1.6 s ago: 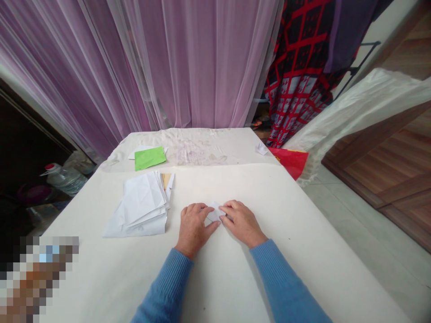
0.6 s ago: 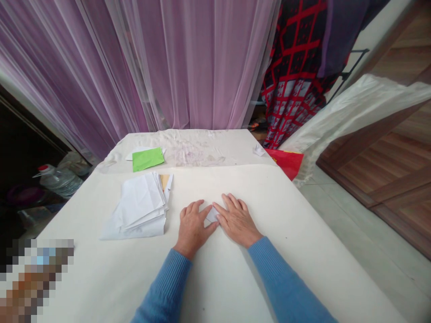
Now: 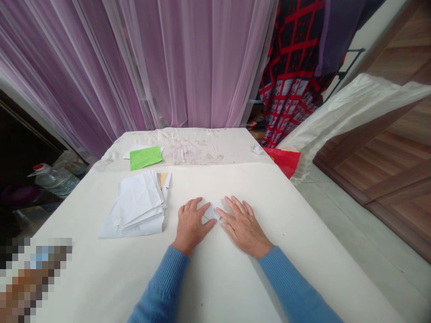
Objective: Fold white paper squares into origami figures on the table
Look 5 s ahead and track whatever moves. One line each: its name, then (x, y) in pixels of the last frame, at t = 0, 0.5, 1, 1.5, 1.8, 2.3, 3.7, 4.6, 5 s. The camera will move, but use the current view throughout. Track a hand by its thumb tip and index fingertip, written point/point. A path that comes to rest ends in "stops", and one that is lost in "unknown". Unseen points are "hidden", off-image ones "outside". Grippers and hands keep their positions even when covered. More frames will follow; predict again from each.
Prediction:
left hand: (212, 219)/(210, 205) (206, 214)/(211, 205) (204, 213)/(207, 203) (201, 212)/(206, 209) (200, 211)/(207, 209) (196, 210)/(205, 208) (203, 221)/(203, 207) (212, 217)/(216, 209) (214, 216)/(215, 207)
right hand: (223, 223)/(217, 210) (220, 229)/(214, 216) (213, 230)/(212, 218) (209, 224)/(210, 213) (211, 231)/(211, 217) (216, 237)/(213, 222) (218, 234)/(212, 222) (220, 221)/(215, 206) (225, 223)/(220, 207)

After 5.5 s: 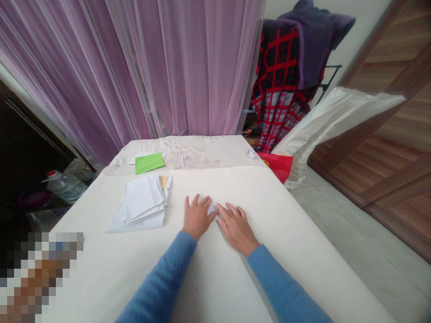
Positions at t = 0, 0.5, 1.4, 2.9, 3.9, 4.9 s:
left hand: (215, 210)/(213, 200) (209, 217)/(202, 203) (201, 212)/(203, 209) (202, 219)/(209, 210) (201, 212)/(200, 214) (201, 213)/(200, 216)

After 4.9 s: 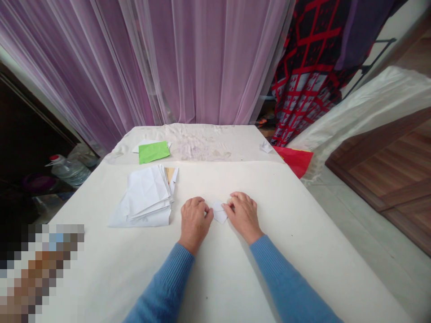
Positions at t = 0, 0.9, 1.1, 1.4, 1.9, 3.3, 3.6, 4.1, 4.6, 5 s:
left hand: (209, 210)/(208, 213) (212, 211)/(214, 204) (216, 217)/(219, 206) (212, 217)/(215, 206) (210, 219)/(212, 208) (219, 224)/(221, 209) (219, 223)/(222, 210) (219, 223)/(222, 208) (209, 225)/(212, 211) (208, 216)/(208, 208)
right hand: (225, 204)/(228, 209) (225, 204)/(228, 208) (225, 204)/(228, 207) (229, 205)/(227, 205) (232, 205)/(227, 206) (230, 209)/(216, 200) (240, 215)/(225, 205) (239, 216)/(225, 207) (240, 217)/(229, 208) (233, 215)/(228, 206)

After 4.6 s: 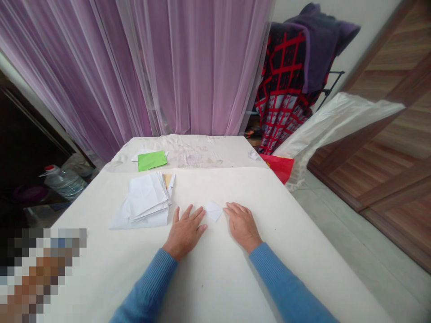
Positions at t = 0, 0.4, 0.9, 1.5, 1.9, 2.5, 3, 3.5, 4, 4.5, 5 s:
left hand: (204, 225)/(207, 212) (203, 217)/(203, 210) (208, 216)/(214, 212) (203, 218)/(206, 211) (203, 225)/(204, 223) (202, 219)/(200, 223) (202, 219)/(199, 223) (201, 219)/(199, 219) (199, 219)/(203, 215) (198, 221)/(209, 214) (198, 219)/(208, 213)
right hand: (232, 216)/(222, 210) (225, 215)/(221, 208) (216, 210)/(214, 206) (220, 216)/(211, 214) (219, 219)/(213, 219) (218, 215)/(218, 219) (219, 216)/(221, 221) (219, 216)/(220, 219) (220, 214)/(219, 217) (223, 217)/(220, 218) (218, 218)/(214, 219)

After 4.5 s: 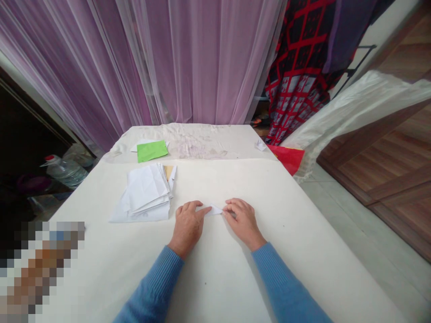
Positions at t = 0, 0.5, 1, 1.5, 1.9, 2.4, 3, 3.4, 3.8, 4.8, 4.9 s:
folded white paper: (215, 211) (213, 212) (212, 210) (215, 210) (212, 211) (217, 202) (218, 198) (215, 203) (212, 203) (214, 207) (214, 207)
left hand: (201, 215)/(212, 208) (200, 213)/(211, 207) (200, 214)/(212, 205) (199, 212)/(211, 204) (209, 218)/(210, 205) (213, 206)/(213, 205) (214, 205)/(216, 204) (209, 205)/(211, 200) (208, 205)/(210, 200) (209, 209)/(214, 202) (208, 209)/(213, 202)
right hand: (227, 211)/(223, 212) (222, 212)/(217, 213) (216, 210)/(218, 212) (226, 209)/(221, 210) (221, 213)/(218, 209) (223, 202)/(220, 197) (219, 202)/(216, 193) (220, 203)/(215, 196) (218, 206)/(214, 201) (224, 207)/(212, 203) (224, 207)/(212, 203)

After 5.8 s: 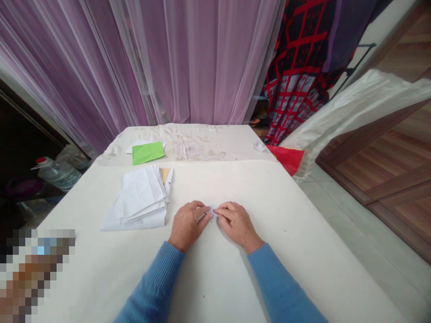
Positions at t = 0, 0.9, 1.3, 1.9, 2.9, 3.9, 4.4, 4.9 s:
left hand: (209, 214)/(211, 209) (209, 220)/(211, 212) (206, 220)/(210, 212) (202, 222)/(207, 213) (209, 229)/(214, 218) (210, 233)/(214, 219) (210, 226)/(213, 220) (211, 215)/(206, 207)
right hand: (222, 215)/(213, 213) (220, 214)/(212, 208) (218, 217)/(208, 207) (216, 215)/(208, 204) (215, 221)/(209, 209) (215, 213)/(212, 201) (221, 230)/(217, 215) (222, 214)/(218, 208)

